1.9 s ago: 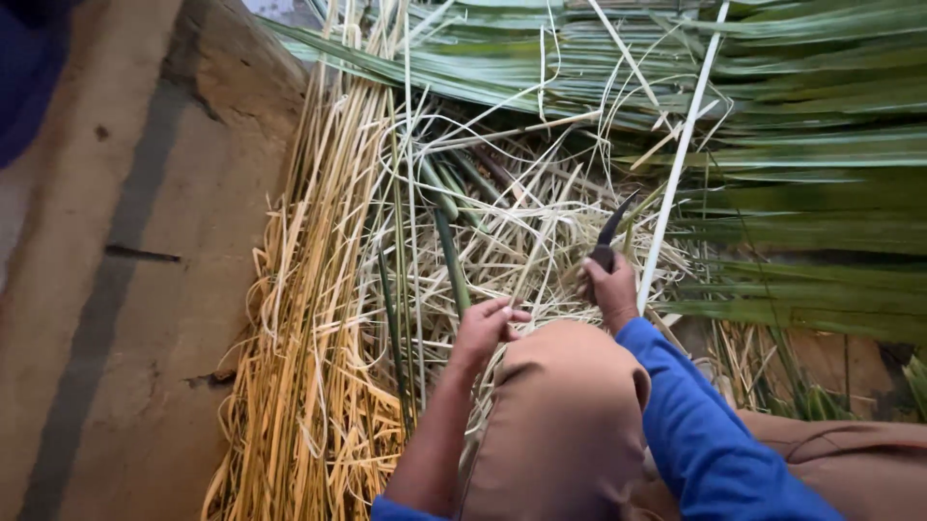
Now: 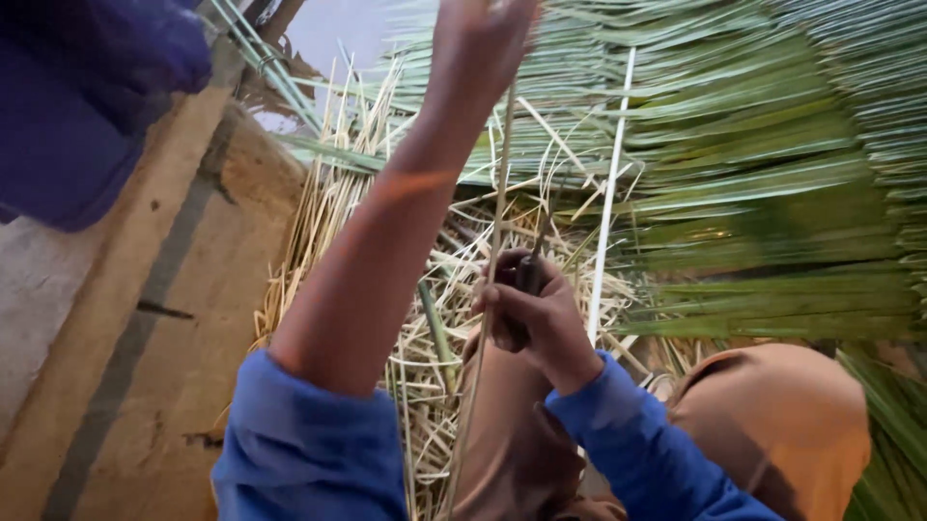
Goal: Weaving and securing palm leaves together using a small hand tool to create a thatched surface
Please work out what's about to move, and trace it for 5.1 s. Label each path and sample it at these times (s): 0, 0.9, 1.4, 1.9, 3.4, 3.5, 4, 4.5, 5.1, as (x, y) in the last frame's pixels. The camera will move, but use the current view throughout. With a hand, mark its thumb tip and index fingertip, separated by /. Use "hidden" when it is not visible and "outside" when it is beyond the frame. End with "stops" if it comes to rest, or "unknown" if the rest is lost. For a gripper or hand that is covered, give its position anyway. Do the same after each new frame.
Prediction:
small curved knife: (533, 263) (555, 188) (541, 197) (506, 224) (492, 283) (489, 285) (494, 290) (506, 273) (492, 297)
long thin palm strip: (494, 253) (520, 207) (483, 292) (470, 309) (483, 299) (482, 300) (479, 311) (461, 331) (473, 308)
right hand: (492, 289)/(496, 268) (517, 192)/(526, 184) (508, 209)/(515, 201) (478, 242)/(481, 235) (497, 286)/(483, 274) (494, 288)/(482, 279) (498, 292)/(491, 286) (507, 274)/(502, 266) (500, 301)/(497, 300)

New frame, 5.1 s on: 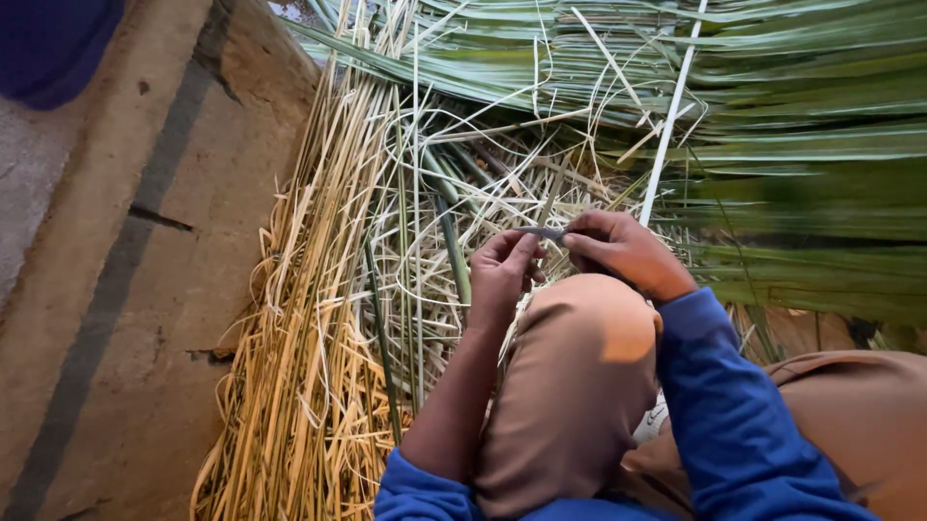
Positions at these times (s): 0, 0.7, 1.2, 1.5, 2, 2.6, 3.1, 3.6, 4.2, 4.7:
small curved knife: (561, 236) (561, 239) (561, 233) (564, 223) (578, 213) (557, 236) (554, 235) (578, 205) (553, 236) (549, 235)
long thin palm strip: (535, 246) (537, 259) (531, 262) (526, 270) (520, 257) (544, 249) stops
left hand: (531, 233)/(533, 236) (527, 258)/(532, 256) (521, 271)/(526, 265) (516, 278)/(521, 272) (510, 265)/(516, 261) (545, 241)/(542, 236) (541, 246)/(537, 239) (542, 260)/(536, 249) (542, 241)/(537, 236) (539, 251)/(534, 243)
right hand: (570, 243)/(566, 241) (572, 242)/(568, 235) (569, 237)/(568, 231) (567, 229)/(565, 222) (586, 216)/(582, 204) (561, 241)/(549, 226) (560, 239)/(548, 228) (580, 211)/(574, 202) (558, 245)/(547, 233) (555, 244)/(548, 235)

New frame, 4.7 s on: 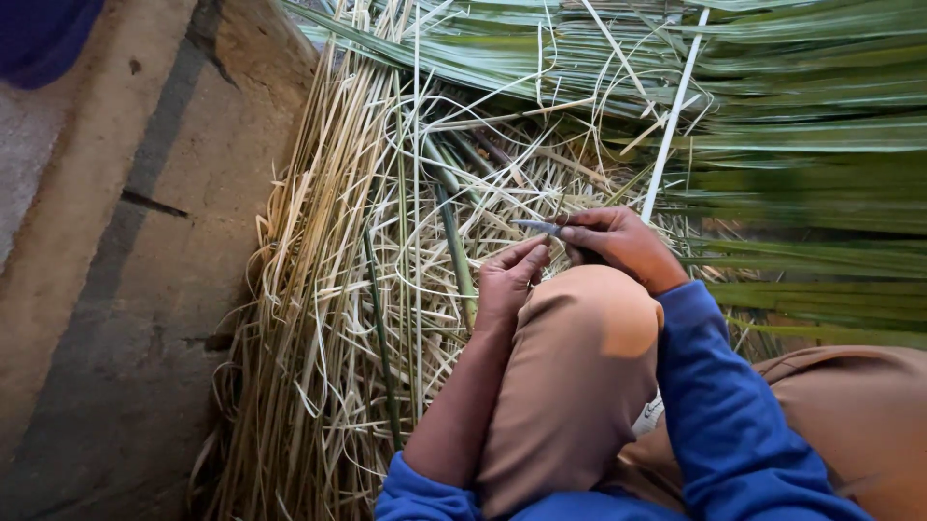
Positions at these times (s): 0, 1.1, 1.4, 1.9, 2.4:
small curved knife: (556, 230) (561, 227) (563, 221) (575, 206) (564, 206)
right hand: (562, 240)/(556, 230) (567, 230)/(559, 232) (567, 224)/(563, 222) (579, 212)/(570, 202) (571, 208)/(564, 212)

